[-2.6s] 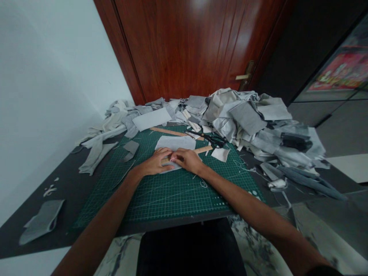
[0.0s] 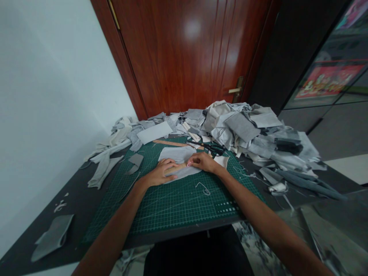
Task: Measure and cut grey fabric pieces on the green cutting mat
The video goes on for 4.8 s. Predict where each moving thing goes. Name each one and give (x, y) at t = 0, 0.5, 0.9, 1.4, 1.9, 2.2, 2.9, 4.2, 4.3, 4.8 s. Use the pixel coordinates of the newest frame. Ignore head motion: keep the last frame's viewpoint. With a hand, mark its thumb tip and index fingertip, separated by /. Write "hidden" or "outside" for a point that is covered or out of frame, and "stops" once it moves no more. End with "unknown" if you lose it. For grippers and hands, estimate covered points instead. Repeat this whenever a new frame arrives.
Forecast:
pink tailor's chalk: (187, 164) (193, 163) (197, 161) (201, 160) (198, 161) (199, 159) (184, 165) (163, 176) (164, 175) (171, 171)
left hand: (177, 178)/(179, 167) (177, 178)/(179, 167) (178, 178)/(179, 168) (178, 178)/(180, 168) (172, 169)/(174, 166) (173, 169)/(175, 166) (167, 175)/(168, 170) (166, 182)/(167, 170) stops
right hand: (188, 165)/(188, 165) (194, 163)/(194, 164) (198, 162)/(198, 162) (201, 160)/(201, 161) (197, 160)/(198, 160) (198, 158)/(199, 159) (184, 166)/(184, 166) (165, 175)/(164, 175) (166, 175)/(165, 175) (172, 172)/(172, 171)

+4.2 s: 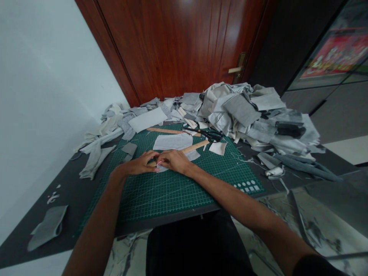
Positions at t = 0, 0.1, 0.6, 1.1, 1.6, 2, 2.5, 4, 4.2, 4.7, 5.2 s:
wooden ruler: (181, 152) (181, 152) (179, 152) (176, 154) (174, 155) (174, 152) (170, 151) (141, 145) stops
light grey fabric piece: (177, 161) (177, 161) (177, 161) (177, 161) (177, 161) (177, 161) (177, 161) (167, 156) (164, 151) (144, 143) (113, 130)
black scissors: (205, 133) (205, 133) (205, 133) (205, 133) (205, 133) (205, 133) (202, 132) (200, 116) (194, 116) (168, 139) (155, 151)
pink tailor's chalk: (158, 165) (158, 164) (165, 159) (175, 153) (194, 136) (205, 139) (202, 140) stops
left hand: (160, 170)/(161, 159) (160, 170)/(161, 159) (160, 171)/(163, 158) (160, 171)/(164, 158) (158, 167)/(161, 159) (151, 160)/(153, 156) (148, 156)/(146, 156) (162, 158)/(161, 155) (160, 151)/(160, 151) unknown
right hand: (159, 164)/(158, 164) (160, 164)/(159, 164) (167, 160)/(166, 160) (179, 155)/(177, 155) (194, 138)/(193, 135) (209, 133)/(208, 129) (213, 137)/(210, 135) (199, 133)/(205, 126) (190, 131)/(193, 131) (174, 141)/(170, 157) (168, 154)/(165, 170)

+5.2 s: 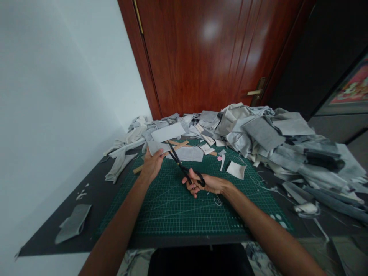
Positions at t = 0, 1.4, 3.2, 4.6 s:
light grey fabric piece: (158, 147) (157, 151) (163, 156) (152, 156)
black scissors: (181, 166) (178, 167) (180, 169) (174, 177)
left hand: (164, 150)/(155, 141) (169, 153)/(158, 139) (156, 149)/(162, 149) (142, 144)/(147, 135)
right hand: (189, 169)/(183, 184) (185, 174)/(189, 184) (181, 176)/(191, 184) (179, 190)/(190, 191)

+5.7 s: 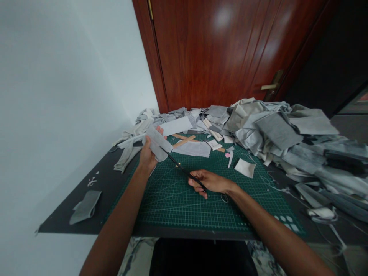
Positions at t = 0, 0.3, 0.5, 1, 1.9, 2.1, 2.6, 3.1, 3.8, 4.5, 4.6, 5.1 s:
light grey fabric piece: (159, 144) (159, 145) (159, 145) (166, 146) (171, 149) (171, 148) (177, 148) (198, 129) (199, 127) (199, 125) (199, 125) (203, 128)
black scissors: (182, 168) (182, 168) (182, 168) (182, 167) (184, 165) (185, 165) (187, 163) (204, 149) (204, 147) (204, 146) (205, 146) (207, 146)
left hand: (148, 134)/(150, 125) (147, 134)/(154, 126) (148, 134)/(155, 126) (153, 134)/(163, 127) (166, 137)/(173, 131) (164, 136)/(172, 131) (169, 134)/(175, 130) (192, 111)/(205, 112) (192, 107)/(210, 114) (191, 107)/(208, 110) (192, 108)/(208, 109) (205, 117)/(216, 120)
right hand: (186, 184)/(196, 185) (187, 185)/(197, 186) (187, 186)/(197, 186) (188, 178)/(195, 184) (187, 177)/(194, 181) (188, 178)/(195, 181) (192, 175)/(196, 180) (206, 162)/(206, 165) (205, 162)/(207, 164) (203, 163)/(208, 165) (206, 162)/(207, 165) (211, 158)/(209, 163)

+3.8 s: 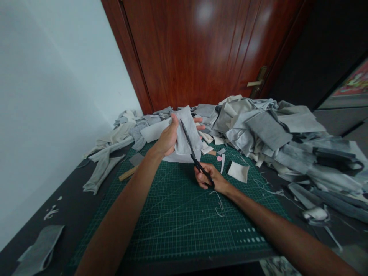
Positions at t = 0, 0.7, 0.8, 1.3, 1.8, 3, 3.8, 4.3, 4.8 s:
light grey fabric piece: (186, 133) (186, 131) (186, 131) (191, 134) (189, 134) (178, 127) (180, 126) (182, 127) hidden
left hand: (176, 111)/(199, 118) (175, 110)/(196, 113) (177, 111)/(195, 112) (192, 122)/(206, 124) (194, 131)/(198, 120) (173, 107)/(182, 104) (172, 108)/(181, 105) (176, 108)/(188, 107) unknown
right hand: (196, 177)/(199, 176) (194, 177)/(199, 176) (197, 176)/(199, 177) (203, 171)/(201, 174) (199, 173)/(202, 173) (195, 180)/(200, 178) (197, 180)/(201, 178) (203, 179)/(201, 178) (203, 177)/(201, 177)

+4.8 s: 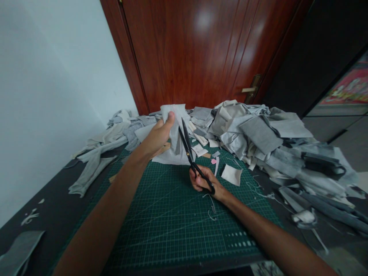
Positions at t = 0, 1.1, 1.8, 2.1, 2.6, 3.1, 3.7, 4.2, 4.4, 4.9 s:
light grey fabric piece: hidden (189, 139) (189, 136) (189, 136) (185, 139) (186, 140) (165, 132) (170, 134) (173, 138) (170, 137)
black scissors: (191, 158) (195, 154) (194, 153) (194, 152) (193, 151) (195, 152) (208, 144) (210, 141) (211, 141) (198, 145)
narrow grey fabric strip: hidden hidden hidden hidden (201, 133) (202, 134) (193, 170) stops
right hand: (196, 180)/(194, 179) (198, 175)/(196, 174) (197, 177)/(195, 176) (195, 177)/(196, 176) (190, 179)/(196, 176) (199, 176)/(197, 175) (204, 162)/(203, 165) (206, 155)/(206, 160) (204, 153)/(207, 158) (199, 165)/(203, 156)

